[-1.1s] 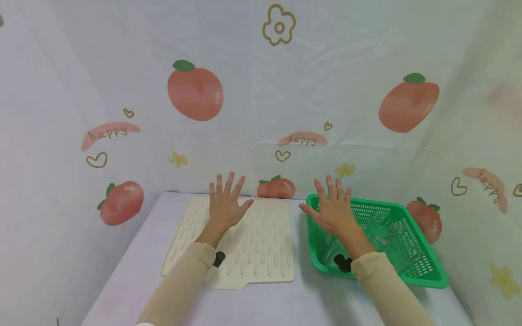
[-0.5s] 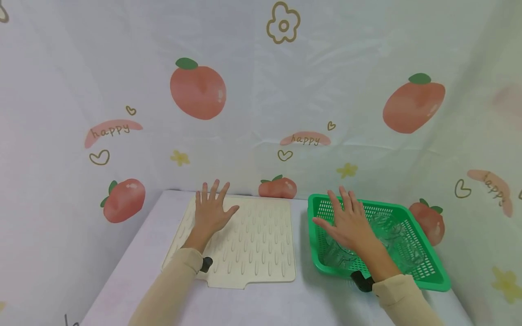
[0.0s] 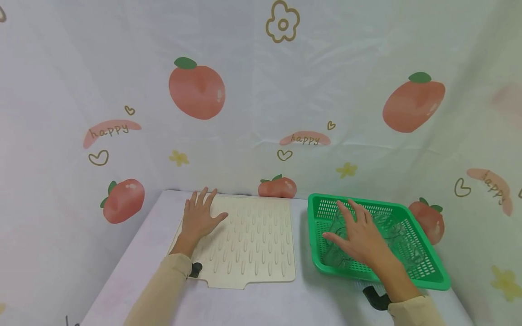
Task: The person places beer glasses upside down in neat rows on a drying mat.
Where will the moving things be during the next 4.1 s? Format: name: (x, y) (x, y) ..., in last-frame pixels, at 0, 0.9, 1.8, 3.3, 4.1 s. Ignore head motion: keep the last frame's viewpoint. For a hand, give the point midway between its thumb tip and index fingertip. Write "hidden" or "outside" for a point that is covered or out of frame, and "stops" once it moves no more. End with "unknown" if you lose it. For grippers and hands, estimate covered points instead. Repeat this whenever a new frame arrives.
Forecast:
clear glass beer mug: (338, 254) (338, 254) (343, 248) (327, 215) (300, 206)
left hand: (218, 203) (204, 217) (202, 225) stops
right hand: (331, 219) (334, 244) (334, 243) (334, 210) (319, 203)

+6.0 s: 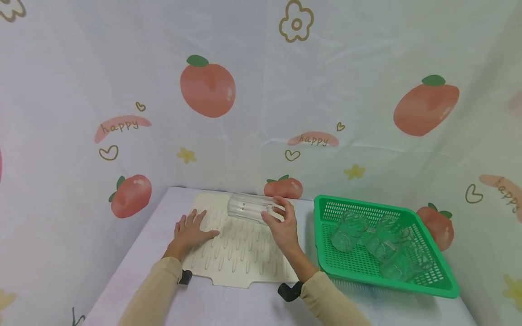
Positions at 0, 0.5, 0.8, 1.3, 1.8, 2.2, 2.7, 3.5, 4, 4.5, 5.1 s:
clear glass beer mug: (252, 207) (235, 208) (229, 207) (224, 207) (219, 207) (217, 210) (218, 212) (217, 212) (219, 211) (219, 210) (220, 202)
left hand: (207, 223) (208, 223) (207, 223) (203, 218) (199, 200) (201, 201) (200, 200) (208, 202) (205, 196) (184, 211) (185, 220)
right hand: (266, 206) (249, 207) (241, 206) (233, 204) (229, 207) (230, 209) (228, 212) (219, 218) (221, 217) (221, 216) (218, 209)

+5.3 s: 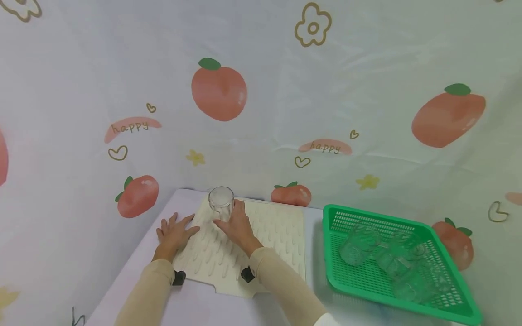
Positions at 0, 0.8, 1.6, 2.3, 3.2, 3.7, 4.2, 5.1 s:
right hand: (220, 211) (215, 209) (214, 211) (221, 208) (238, 206) (260, 206) (290, 204) (343, 214)

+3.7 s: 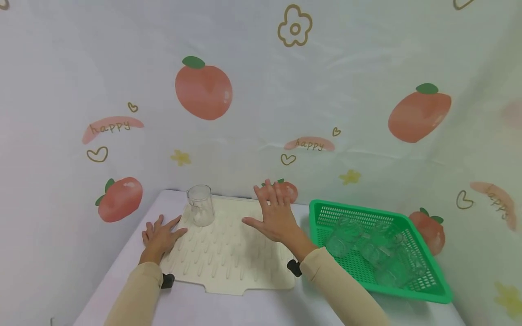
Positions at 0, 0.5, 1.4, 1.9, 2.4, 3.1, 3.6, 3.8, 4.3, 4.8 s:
clear glass beer mug: (343, 236) (343, 236) (343, 236) (343, 236) (344, 235) (343, 233) (344, 226) (346, 221) (351, 208) (341, 198)
right hand: (248, 204) (277, 201) (328, 209) (338, 220) (338, 225) (338, 224) (341, 217) (343, 214) (350, 202) (353, 193)

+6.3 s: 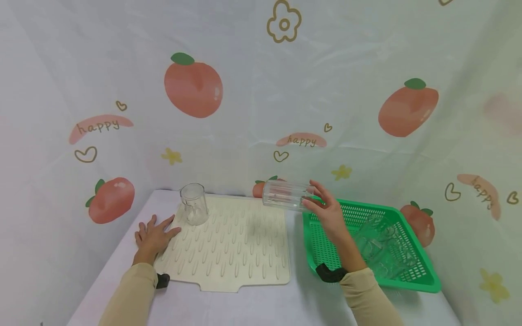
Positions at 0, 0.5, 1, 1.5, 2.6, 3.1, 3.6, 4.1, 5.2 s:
clear glass beer mug: (288, 196) (269, 198) (255, 202) (248, 206) (246, 206) (245, 210) (244, 211) (242, 214) (245, 207)
right hand: (306, 192) (287, 194) (272, 196) (264, 199) (263, 203) (261, 206) (256, 210) (243, 219) (246, 212)

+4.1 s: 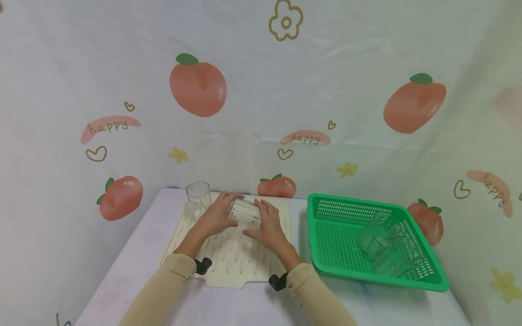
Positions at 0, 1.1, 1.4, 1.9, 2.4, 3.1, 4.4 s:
clear glass beer mug: (246, 212) (249, 205) (254, 203) (257, 204) (255, 202) stops
left hand: (238, 212) (213, 193) (193, 192) (180, 212) (183, 226) stops
right hand: (247, 216) (250, 210) (252, 208) stops

